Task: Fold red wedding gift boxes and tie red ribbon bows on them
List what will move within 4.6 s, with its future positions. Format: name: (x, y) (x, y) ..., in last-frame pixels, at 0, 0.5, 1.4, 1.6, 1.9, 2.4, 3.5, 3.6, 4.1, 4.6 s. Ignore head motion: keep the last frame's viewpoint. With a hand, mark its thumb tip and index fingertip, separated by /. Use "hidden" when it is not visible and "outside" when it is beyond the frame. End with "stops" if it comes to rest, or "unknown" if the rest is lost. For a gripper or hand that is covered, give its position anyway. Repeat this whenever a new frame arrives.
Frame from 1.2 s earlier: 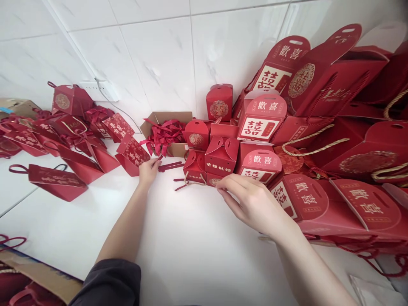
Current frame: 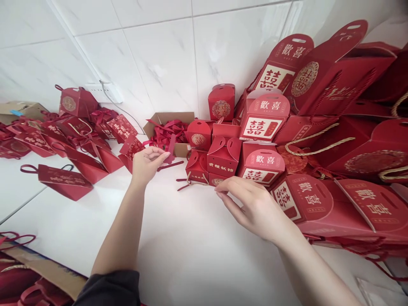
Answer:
dark red handle strap: (170, 150) (243, 192) (230, 203) (232, 201) (236, 208) (202, 217) (172, 165) stops
red floral gift box: (130, 154) (130, 154) (130, 154) (130, 154) (130, 154) (130, 154) (130, 154) (130, 154) (131, 158) (145, 151)
left hand: (169, 155)/(166, 155) (210, 189)/(219, 182) (214, 238)/(208, 227) (211, 234)/(206, 225) (213, 233)/(208, 227) (184, 190)/(182, 189) (170, 165)/(170, 157) (167, 159)/(164, 146) (125, 157)/(115, 160) (138, 154)/(127, 147)
right hand: (224, 195)/(218, 196) (222, 190)/(220, 185) (222, 225)/(214, 231) (222, 222)/(214, 223) (219, 221)/(212, 222) (220, 207)/(214, 198) (319, 186)/(312, 185) (336, 186)/(328, 185) (325, 188)/(318, 184) (314, 174)/(315, 163)

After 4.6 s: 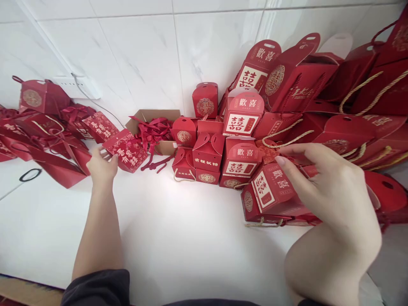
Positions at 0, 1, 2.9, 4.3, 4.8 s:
red satin ribbon: hidden hidden (293, 231) (315, 241) (302, 246)
right hand: (281, 162)/(282, 153) (207, 208)/(206, 215) (315, 150)/(274, 159) unknown

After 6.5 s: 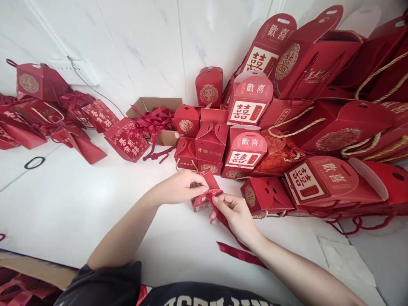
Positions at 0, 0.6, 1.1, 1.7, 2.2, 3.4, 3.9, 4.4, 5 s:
small red double-happiness gift box: (205, 190) (206, 191) (205, 191) (207, 192) (199, 194) stops
red satin ribbon: (228, 228) (228, 227) (227, 227) (224, 223) (234, 219) (228, 221) stops
left hand: (208, 190)/(208, 199) (208, 192)/(203, 204) (208, 192)/(208, 198) (208, 186)/(202, 197) (195, 173)/(193, 174) (192, 174)/(191, 179) (194, 168)/(195, 173) (192, 180)/(194, 178) (191, 180)/(194, 180)
right hand: (213, 197)/(215, 211) (213, 196)/(213, 210) (214, 197)/(213, 211) (214, 200)/(213, 212) (208, 174)/(214, 161) (194, 175)/(193, 182) (197, 173)/(201, 176) (194, 176)/(199, 177) (195, 174)/(198, 175)

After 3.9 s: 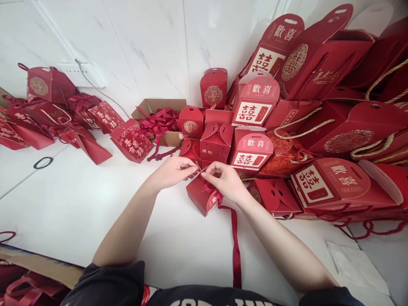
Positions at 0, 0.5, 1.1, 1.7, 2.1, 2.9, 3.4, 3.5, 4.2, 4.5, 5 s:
red satin ribbon: (234, 223) (234, 223) (234, 224) (235, 224) (235, 225) (228, 213) (185, 172) (185, 172) (185, 187) (184, 191) (200, 171)
left hand: (200, 169)/(200, 174) (197, 181)/(199, 179) (196, 180)/(199, 181) (196, 181)/(197, 181) (200, 182)/(200, 182) (164, 147)/(162, 149) (123, 139)/(131, 136) (114, 137)/(124, 134) (75, 141)/(87, 142) (92, 153)/(100, 138) (204, 156)/(199, 156)
right hand: (202, 174)/(206, 177) (200, 177)/(204, 178) (201, 175)/(203, 176) (203, 176)/(204, 177) (201, 178)/(204, 178) (228, 175)/(230, 182) (227, 201)/(221, 209) (230, 195)/(223, 210) (258, 167)/(264, 172) (268, 143)/(277, 142) (209, 162)/(207, 162)

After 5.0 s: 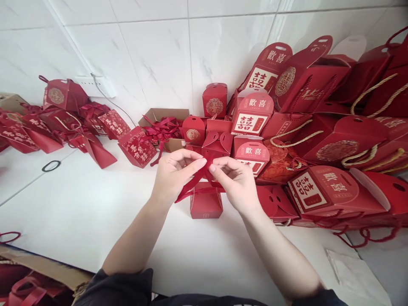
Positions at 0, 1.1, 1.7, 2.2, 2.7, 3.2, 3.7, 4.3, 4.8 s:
small red double-happiness gift box: (206, 201) (206, 201) (207, 202) (213, 205) (215, 206) (217, 205) (216, 205) (218, 204) (219, 202)
red satin ribbon: (203, 174) (213, 173) (217, 165) (221, 164) (226, 165) (214, 168) (206, 181) (214, 187) (206, 208)
left hand: (206, 161)/(201, 161) (201, 179)/(210, 157) (209, 209)/(222, 188) (210, 207)/(222, 190) (215, 202)/(218, 201) (218, 204)/(220, 200) (217, 203)/(220, 197) (218, 203)/(216, 201) (220, 198)/(215, 202)
right hand: (211, 166)/(209, 167) (224, 153)/(225, 157) (229, 133)/(228, 138) (232, 132)/(234, 136) (236, 137)/(238, 141) (218, 136)/(216, 132) (222, 197)/(218, 194) (228, 182)/(228, 183) (184, 230)/(186, 236)

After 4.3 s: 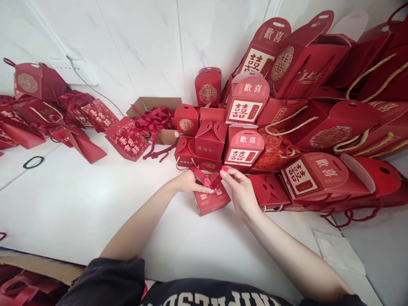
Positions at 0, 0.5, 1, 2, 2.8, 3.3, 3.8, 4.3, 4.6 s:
red satin ribbon: (207, 178) (200, 199) (188, 210) (187, 207) (215, 202) (210, 202) (212, 202) (212, 203) (211, 199)
left hand: (212, 194)/(210, 192) (213, 189)/(209, 193) (210, 192)/(204, 190) (212, 193)/(214, 193) (215, 186)/(216, 185) stops
right hand: (222, 172)/(221, 174) (179, 222)/(181, 227) (199, 185)/(199, 185) (221, 199)/(219, 201) (221, 184)/(216, 187) (223, 187)/(219, 185) (230, 183)/(221, 182) (227, 187)/(219, 183) (229, 185)/(222, 181)

